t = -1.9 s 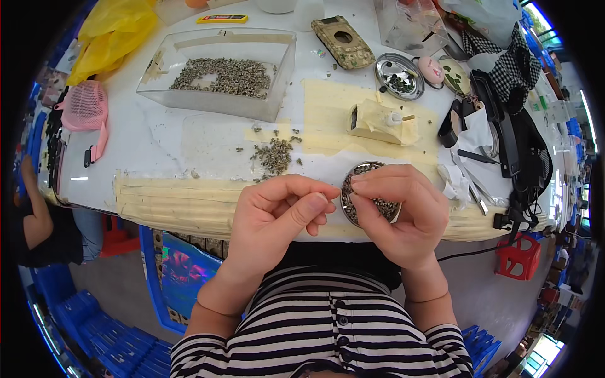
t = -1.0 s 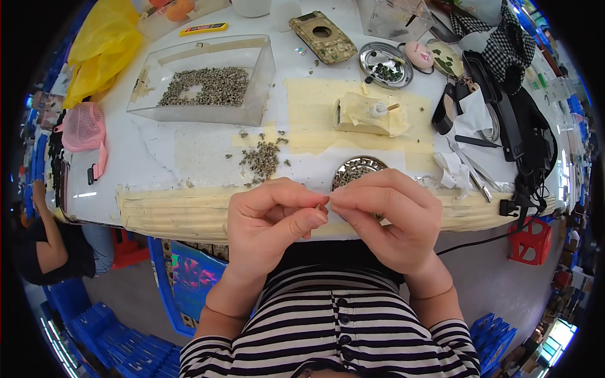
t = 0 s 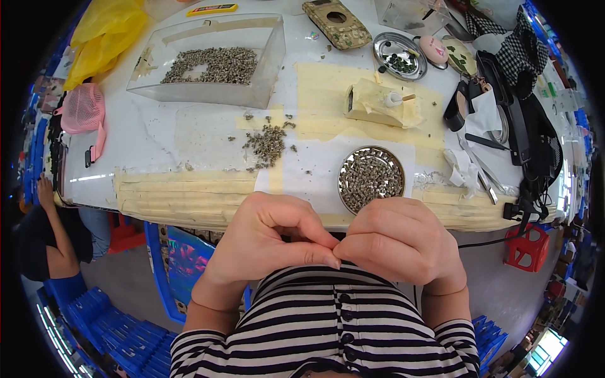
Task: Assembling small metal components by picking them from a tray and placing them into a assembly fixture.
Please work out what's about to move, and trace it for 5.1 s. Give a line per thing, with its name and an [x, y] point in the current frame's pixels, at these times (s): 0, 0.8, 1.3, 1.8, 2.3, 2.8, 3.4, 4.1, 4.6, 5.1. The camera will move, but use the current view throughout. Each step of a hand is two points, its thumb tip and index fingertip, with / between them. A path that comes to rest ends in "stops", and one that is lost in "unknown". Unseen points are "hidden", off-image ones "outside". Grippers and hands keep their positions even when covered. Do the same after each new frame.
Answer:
small metal component: hidden [331, 204] [331, 196] [337, 195] [338, 193] [336, 190] [333, 192] [331, 186] [306, 224] [303, 216]
left hand: [332, 262]/[325, 247] [326, 211]/[331, 201] [319, 207]/[326, 189] [323, 205]/[330, 188] [326, 207]/[334, 187] [324, 206]/[333, 183] [324, 204]/[330, 181] [324, 203]/[325, 180] [298, 231]/[300, 219] [299, 225]/[298, 212]
right hand: [346, 253]/[346, 244] [346, 210]/[345, 198] [350, 198]/[348, 187] [342, 196]/[340, 182] [341, 191]/[347, 180] [340, 191]/[347, 182] [337, 190]/[344, 181] [339, 186]/[342, 180] [336, 228]/[326, 217] [322, 227]/[315, 218]

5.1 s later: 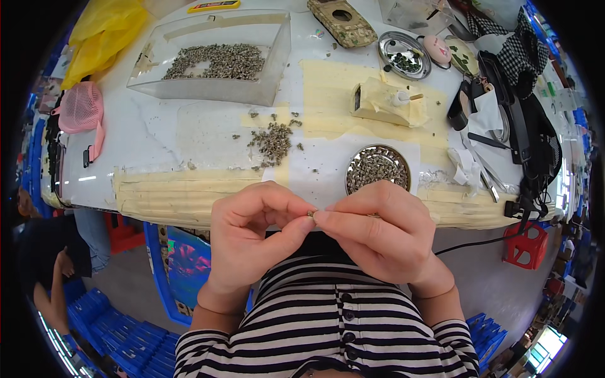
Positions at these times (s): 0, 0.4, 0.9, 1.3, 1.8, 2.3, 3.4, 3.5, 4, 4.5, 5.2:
small metal component: [311, 215] [281, 204] [281, 175] [323, 176] [316, 158] [322, 158] [334, 142] stops
tiny metal piece: [315, 171] [315, 171] [325, 165] [328, 166] [331, 168] [334, 169] [343, 156] stops
thin applicator needle with wooden handle: [415, 97] [415, 97] [415, 97] [415, 97] [415, 97] [415, 97] [405, 150] [393, 151] [381, 151] [380, 151] hidden
left hand: [307, 224]/[307, 211] [277, 215]/[273, 202] [283, 186]/[276, 169] [315, 184]/[317, 171] [312, 167]/[312, 152] [318, 169]/[315, 154] [333, 150]/[327, 139] [334, 152]/[328, 138] [333, 152]/[329, 138] stops
right hand: [330, 226]/[324, 217] [333, 181]/[335, 175] [332, 170]/[341, 163] [336, 193]/[348, 182] [341, 190]/[344, 169] [343, 178]/[348, 164] [400, 147]/[416, 139] [385, 153]/[404, 145] [375, 151]/[394, 145] [375, 150]/[394, 144] unknown

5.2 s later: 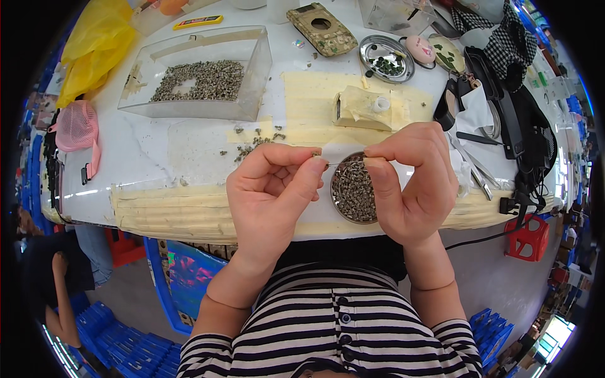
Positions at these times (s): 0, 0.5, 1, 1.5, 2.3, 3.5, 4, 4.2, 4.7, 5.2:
small metal component: [317, 153] [317, 153] [318, 152] [325, 156] [340, 172] hidden [333, 177] [336, 185] [345, 203] [346, 203]
thin applicator needle with wooden handle: hidden hidden [412, 104] [394, 107] stops
left hand: [313, 164]/[312, 154] [315, 164]/[312, 154] [316, 163]/[310, 150] [318, 169]/[320, 154] [328, 182]/[333, 169] unknown

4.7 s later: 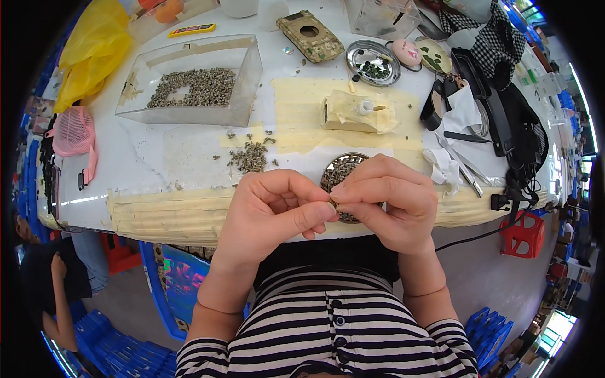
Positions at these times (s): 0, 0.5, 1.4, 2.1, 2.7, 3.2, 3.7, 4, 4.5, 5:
small metal component: [333, 202] [334, 203] [335, 199] [329, 190] stops
left hand: [325, 209]/[326, 204] [327, 206]/[323, 202] [326, 205]/[327, 199] [322, 199]/[320, 190] unknown

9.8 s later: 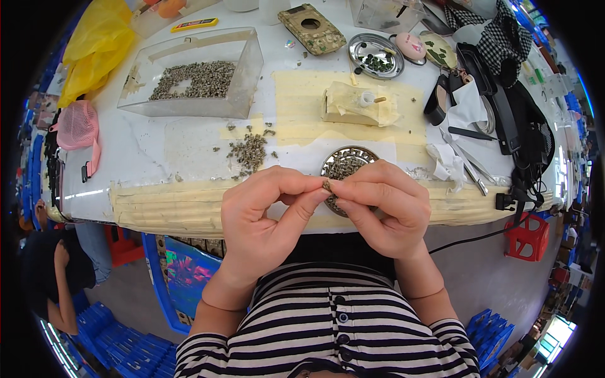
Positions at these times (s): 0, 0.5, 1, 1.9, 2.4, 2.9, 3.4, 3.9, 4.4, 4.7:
small metal component: [326, 185] [327, 185] [326, 186] [334, 198] [335, 205] [336, 210] [342, 211] [336, 209] [292, 193] [297, 185]
left hand: [319, 193]/[319, 184] [319, 193]/[319, 184] [319, 193]/[319, 184] [321, 200]/[321, 196] [325, 211]/[329, 198] [328, 216]/[331, 204] [332, 218]/[336, 205] [326, 214]/[330, 200] [286, 198]/[285, 189] [288, 195]/[289, 184]
right hand: [338, 199]/[332, 183] [339, 199]/[332, 183] [339, 200]/[331, 182] [336, 199]/[330, 182] [336, 204]/[335, 193] [338, 207]/[338, 199] [341, 207]/[343, 197] [341, 210]/[342, 202] [375, 247]/[382, 237] unknown

